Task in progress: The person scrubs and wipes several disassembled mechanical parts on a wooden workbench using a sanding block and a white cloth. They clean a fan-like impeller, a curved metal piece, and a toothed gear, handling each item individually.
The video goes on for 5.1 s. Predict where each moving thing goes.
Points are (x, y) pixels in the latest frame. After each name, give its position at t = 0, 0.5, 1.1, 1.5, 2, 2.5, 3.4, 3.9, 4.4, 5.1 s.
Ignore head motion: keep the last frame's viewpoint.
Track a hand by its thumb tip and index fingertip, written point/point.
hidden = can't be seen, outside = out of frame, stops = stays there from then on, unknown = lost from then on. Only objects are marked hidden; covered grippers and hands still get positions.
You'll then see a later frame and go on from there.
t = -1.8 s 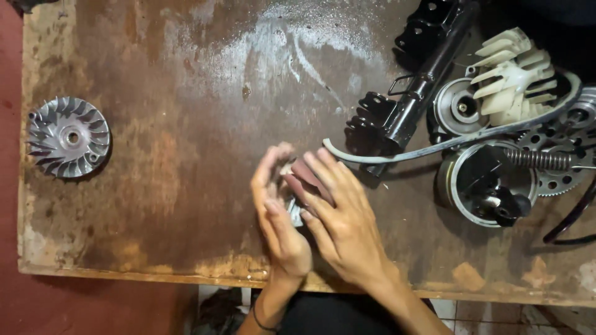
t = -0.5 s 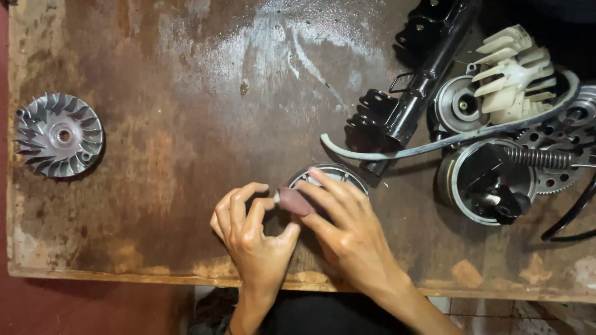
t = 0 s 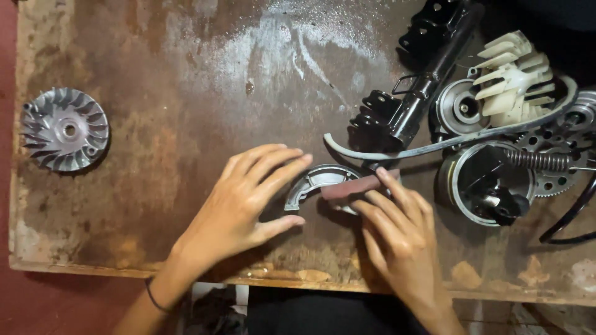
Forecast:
curved metal brake shoe: (322, 175) (322, 175) (306, 172) (303, 159) (298, 156) (301, 157) (293, 160) (298, 158) (294, 161) (279, 161)
folded maroon sandpaper with pale backing: (356, 187) (335, 208) (320, 196) (313, 215) (303, 191) (311, 188) (308, 190) (321, 204) (325, 217) (297, 181)
left hand: (296, 217)/(301, 152) (316, 205)/(320, 192) (310, 204)/(318, 158) (291, 178)/(291, 146) (292, 168)/(287, 146) (296, 173)/(288, 149) (293, 168)/(289, 144) (291, 173)/(289, 145) (293, 176)/(293, 147) (290, 179)/(296, 146)
right hand: (368, 224)/(363, 202) (334, 242)/(345, 221) (339, 212)/(335, 166) (326, 227)/(303, 177) (319, 201)/(297, 159) (337, 202)/(315, 155) (336, 199)/(313, 156) (349, 221)/(323, 175) (352, 233)/(326, 188) (333, 203)/(298, 157)

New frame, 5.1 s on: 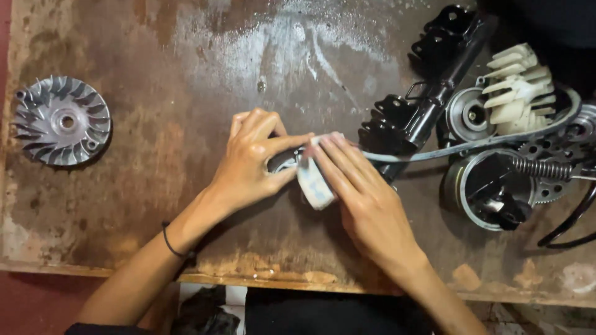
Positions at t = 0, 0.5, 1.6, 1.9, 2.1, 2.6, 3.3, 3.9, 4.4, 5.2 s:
curved metal brake shoe: (293, 155) (302, 153) (292, 152) (282, 152) (291, 153) (291, 151) (276, 156) (272, 155) (290, 151) (304, 152)
folded maroon sandpaper with pale backing: (315, 177) (319, 185) (314, 179) (300, 174) (309, 179) (311, 178) (290, 174) (294, 180) (308, 181) (327, 206)
left hand: (303, 174)/(312, 141) (304, 171)/(309, 141) (288, 163)/(275, 110) (289, 155)/(274, 114) (293, 161)/(273, 116) (298, 164)/(275, 114) (286, 143)/(271, 112) (280, 148)/(274, 109) (293, 163)/(274, 114) (303, 164)/(296, 138)
right hand: (349, 199)/(320, 152) (352, 209)/(325, 163) (335, 200)/(312, 159) (322, 189)/(298, 149) (336, 197)/(305, 154) (349, 196)/(313, 153) (317, 189)/(293, 142) (315, 185)/(287, 152) (335, 194)/(304, 159) (342, 221)/(333, 178)

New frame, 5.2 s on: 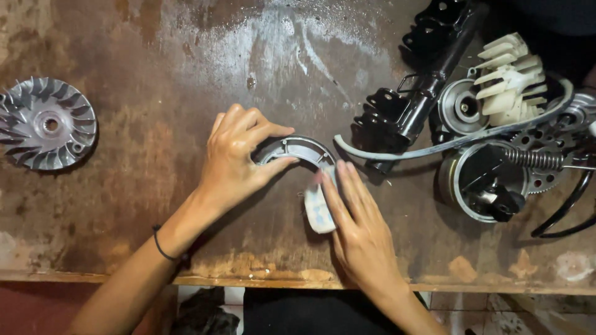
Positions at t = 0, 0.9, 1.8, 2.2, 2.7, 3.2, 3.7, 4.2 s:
curved metal brake shoe: (296, 148) (303, 148) (316, 153) (319, 154) (316, 154) stops
folded maroon sandpaper with pale backing: (320, 203) (367, 201) (338, 199) (361, 207) (331, 189) (328, 185) (331, 179) (332, 177)
left hand: (295, 161)/(288, 134) (292, 161)/(278, 140) (306, 162)/(320, 136) (307, 166)/(321, 139) (302, 162)/(316, 137) (300, 163)/(313, 136) stops
right hand: (336, 217)/(326, 174) (377, 235)/(367, 195) (346, 225)/(335, 184) (367, 239)/(355, 207) (349, 208)/(337, 174) (338, 205)/(331, 172) (349, 202)/(336, 172) (352, 205)/(336, 176)

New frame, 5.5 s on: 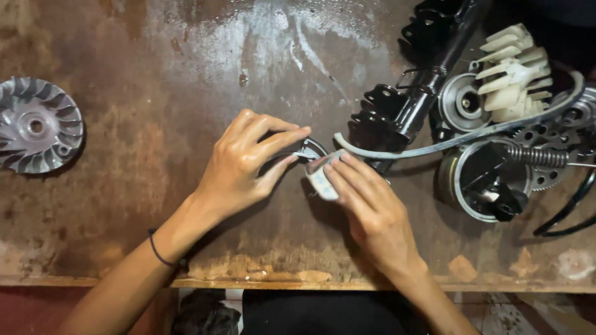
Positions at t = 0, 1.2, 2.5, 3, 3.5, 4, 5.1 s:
curved metal brake shoe: (304, 149) (315, 160) (353, 203) (380, 203) (389, 185) (367, 201) (344, 162)
folded maroon sandpaper with pale backing: (323, 177) (340, 199) (362, 208) (383, 183) (371, 207) (351, 219) (339, 191)
left hand: (292, 158)/(304, 131) (311, 168)/(336, 139) (322, 215)/(348, 152) (378, 223)/(375, 174) (362, 217)/(355, 164) (366, 242)/(372, 185) (331, 210)/(332, 157)
right hand: (345, 201)/(329, 168) (359, 231)/(353, 191) (375, 235)/(361, 214) (353, 220)/(377, 175) (375, 207)/(381, 193) (363, 214)/(371, 191) (343, 186)/(341, 173)

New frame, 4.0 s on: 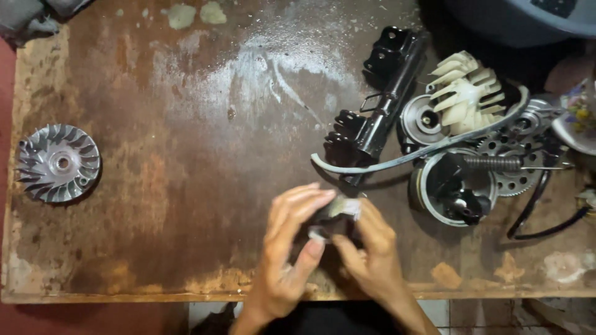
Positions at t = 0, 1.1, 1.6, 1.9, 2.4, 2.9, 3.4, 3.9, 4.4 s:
curved metal brake shoe: (331, 212) (312, 181) (277, 199) (271, 195) (273, 191) (279, 185) (266, 200) (272, 203) (260, 193)
folded maroon sandpaper with pale backing: (326, 233) (313, 207) (331, 205) (291, 247) (305, 223) (285, 236) (296, 221) (296, 200) (298, 229)
left hand: (315, 241)/(324, 195) (297, 220)/(302, 177) (252, 185)/(286, 163) (251, 180)/(282, 159) (258, 181)/(278, 155) (260, 179)/(277, 157) (245, 185)/(262, 162) (250, 183)/(275, 152) (248, 186)/(261, 153)
right hand: (337, 228)/(342, 206) (315, 202)/(313, 192) (335, 211)/(338, 186) (313, 254)/(294, 239) (321, 246)/(294, 232) (297, 254)/(285, 238) (317, 244)/(293, 237) (330, 209)/(313, 193) (305, 238)/(289, 223)

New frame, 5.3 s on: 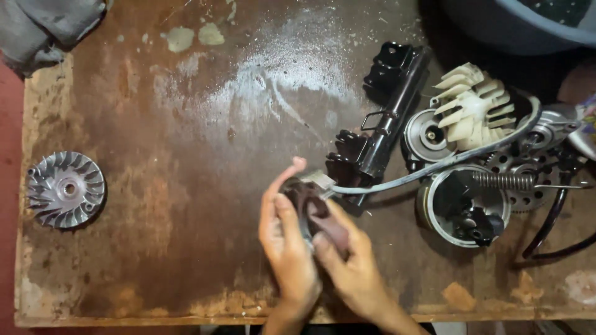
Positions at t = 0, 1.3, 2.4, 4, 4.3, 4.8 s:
curved metal brake shoe: (300, 200) (282, 214) (267, 206) (101, 195) (104, 198) (92, 201)
folded maroon sandpaper with pale backing: (329, 226) (340, 259) (295, 271) (572, 174) (561, 171) outside
toothed metal gear with holes: (518, 179) (518, 179) (518, 179) (518, 179) (511, 168) (572, 206)
left hand: (274, 194)/(289, 167) (264, 196)/(289, 168) (255, 198)/(267, 170) (108, 232)/(83, 223) (117, 236)/(84, 219) (110, 241)/(78, 230)
right hand: (309, 255)/(312, 203) (347, 279)/(334, 246) (316, 288)/(298, 260) (511, 188)/(544, 168) (507, 187)/(540, 184) (548, 204)/(580, 198)

